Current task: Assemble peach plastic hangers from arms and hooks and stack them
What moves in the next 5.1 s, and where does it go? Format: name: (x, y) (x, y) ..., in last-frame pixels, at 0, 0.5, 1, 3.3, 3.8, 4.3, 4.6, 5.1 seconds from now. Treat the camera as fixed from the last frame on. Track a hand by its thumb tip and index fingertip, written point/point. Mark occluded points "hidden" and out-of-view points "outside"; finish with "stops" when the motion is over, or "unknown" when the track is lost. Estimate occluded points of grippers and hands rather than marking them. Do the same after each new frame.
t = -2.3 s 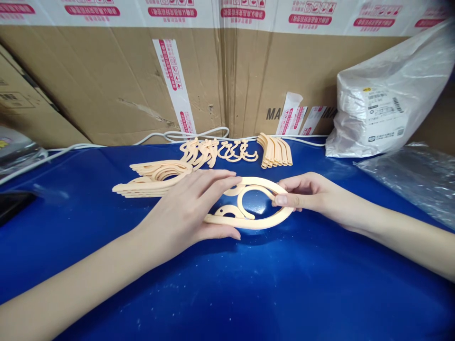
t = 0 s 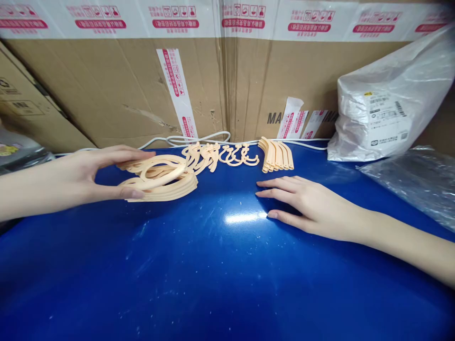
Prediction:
left hand: (143, 185)/(154, 155) (149, 184)/(161, 161) (152, 190)/(160, 164) unknown

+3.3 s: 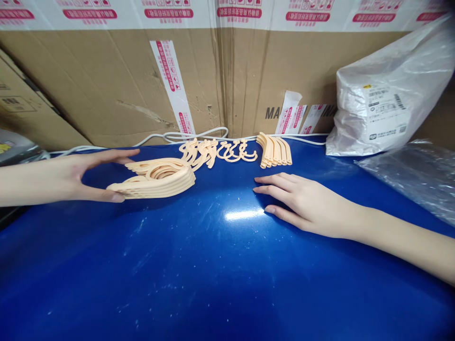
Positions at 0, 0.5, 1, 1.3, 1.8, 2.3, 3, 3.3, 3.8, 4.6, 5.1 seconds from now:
peach curved hanger arm: hidden hidden hidden hidden hidden hidden (290, 146) (303, 139) (268, 220) (262, 228) (260, 231)
peach curved hanger arm: hidden hidden hidden hidden hidden hidden (291, 142) (302, 133) (268, 212) (262, 220) (259, 223)
right hand: (269, 209)/(255, 194) (269, 209)/(255, 194) (269, 209)/(255, 193) (271, 207)/(256, 192) (270, 205)/(257, 189) (285, 144)/(282, 142) (283, 144)/(294, 132) (297, 134)/(309, 120) (274, 217)/(268, 206) (268, 227)/(270, 218) (265, 236)/(266, 221)

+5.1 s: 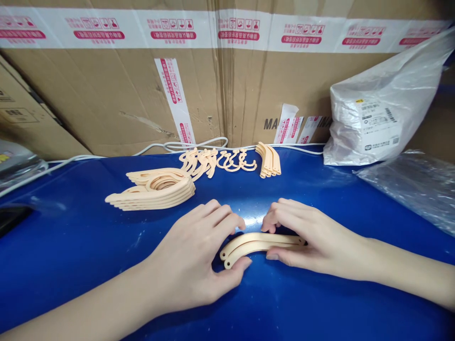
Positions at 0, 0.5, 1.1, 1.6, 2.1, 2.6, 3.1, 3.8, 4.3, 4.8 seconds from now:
peach plastic hanger hook: (247, 162) (247, 162) (244, 161) (235, 184) (227, 210) (228, 210) (233, 210) stops
left hand: (245, 257)/(243, 239) (228, 213)/(234, 195) (224, 213)/(228, 200) (219, 213)/(220, 199) (216, 211)/(214, 200) (185, 138)/(178, 143) unknown
right hand: (270, 257)/(270, 240) (267, 168)/(265, 169) (246, 164)/(247, 163) (243, 191)/(243, 195) (235, 217)/(241, 223) (240, 223)/(241, 221) (279, 220)/(275, 225) (280, 222)/(273, 222) (284, 223)/(275, 221) (285, 216)/(278, 216)

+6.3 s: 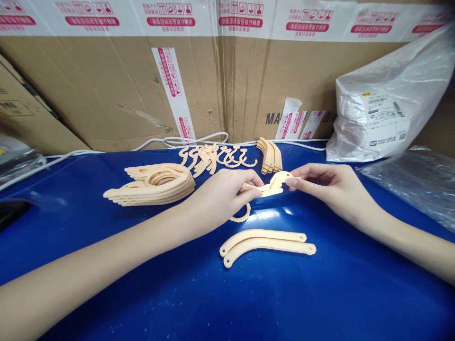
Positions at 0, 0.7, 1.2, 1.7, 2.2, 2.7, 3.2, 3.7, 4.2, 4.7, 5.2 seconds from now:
peach curved hanger arm: (269, 244) (269, 244) (269, 244) (269, 244) (269, 244) (269, 244) (269, 244) (269, 244) (276, 261) (200, 221) (223, 227)
peach plastic hanger hook: (239, 217) (239, 217) (239, 217) (232, 215) (246, 210) (252, 210) (255, 199) (256, 178) (276, 182) (281, 179) (272, 191)
pair of peach hanger end pieces: (270, 187) (269, 193) (269, 195) (267, 195) (256, 199) stops
left hand: (261, 190)/(264, 196) (254, 195)/(257, 197) (247, 197)/(249, 196) (220, 215)/(225, 219) (241, 241)/(244, 238) (250, 248)/(249, 229) (241, 234)/(243, 224) (237, 254)/(232, 249) (238, 255)/(234, 256) (205, 180)/(217, 190) (232, 235)/(225, 241)
right hand: (286, 183)/(286, 183) (282, 186)/(282, 187) (284, 188)/(284, 186) (285, 193)/(281, 192) (286, 216)/(262, 210) (291, 216)/(264, 211) (269, 209)/(271, 206) (265, 196)/(273, 203) (263, 191)/(265, 208) (268, 192)/(259, 190) (267, 204)/(258, 181)

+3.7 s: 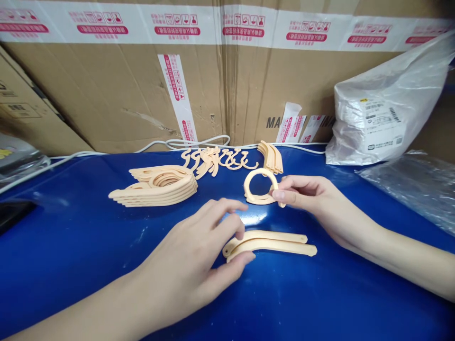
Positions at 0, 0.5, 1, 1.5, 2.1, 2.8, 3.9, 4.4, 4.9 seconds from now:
peach curved hanger arm: (270, 245) (278, 260) (206, 221) (229, 229) (246, 217) (250, 218) (250, 223) stops
peach plastic hanger hook: (262, 180) (280, 184) (285, 181) (276, 192) (277, 191) (276, 192) (274, 193) (276, 191) (273, 193)
left hand: (245, 249)/(241, 245) (245, 251)/(242, 252) (215, 181)/(226, 190) (241, 232)/(234, 238) (247, 227)/(242, 230) (248, 226)/(245, 227) (246, 228)/(247, 220) (242, 225)/(250, 216) (240, 227)/(247, 215)
right hand: (271, 196)/(277, 203) (268, 192)/(270, 208) (273, 192)/(264, 191) (273, 204)/(263, 183) (277, 200)/(265, 178) (275, 201)/(266, 184) (269, 202)/(265, 183) (273, 200)/(267, 169) (268, 206)/(263, 176)

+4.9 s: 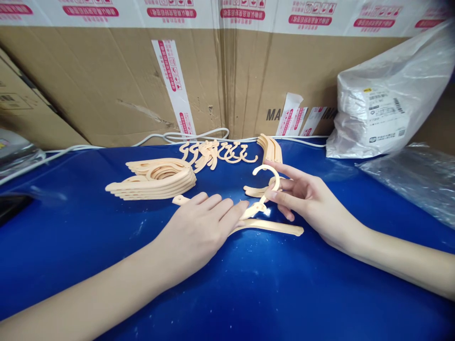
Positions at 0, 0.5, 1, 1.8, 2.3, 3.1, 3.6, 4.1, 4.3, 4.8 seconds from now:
peach curved hanger arm: (246, 213) (231, 201) (206, 228) (202, 238) (202, 241) (196, 247) (200, 237) (201, 235) (205, 235) (149, 214)
peach curved hanger arm: (261, 224) (254, 225) (256, 214) (259, 213) (257, 218) (253, 221) (253, 225) (252, 226) (253, 226) (270, 216)
peach plastic hanger hook: (271, 183) (255, 164) (224, 166) (234, 178) (229, 182) (236, 189) (234, 185) (236, 181) (240, 185) (253, 196)
left hand: (237, 216)/(244, 205) (233, 207)/(246, 192) (233, 194)/(238, 208) (241, 200)/(247, 204) (240, 207)/(249, 202) (241, 218)/(249, 219) (237, 214)/(247, 212) (236, 214)/(246, 218) (237, 214)/(242, 232) (243, 236)/(238, 222)
right hand: (266, 195)/(261, 165) (260, 224)/(255, 205) (271, 214)/(253, 214) (265, 221)/(255, 209) (264, 224)/(254, 212) (262, 221)/(254, 214) (259, 233)/(250, 220) (259, 235)/(250, 227) (260, 235)/(249, 226) (256, 233)/(261, 182)

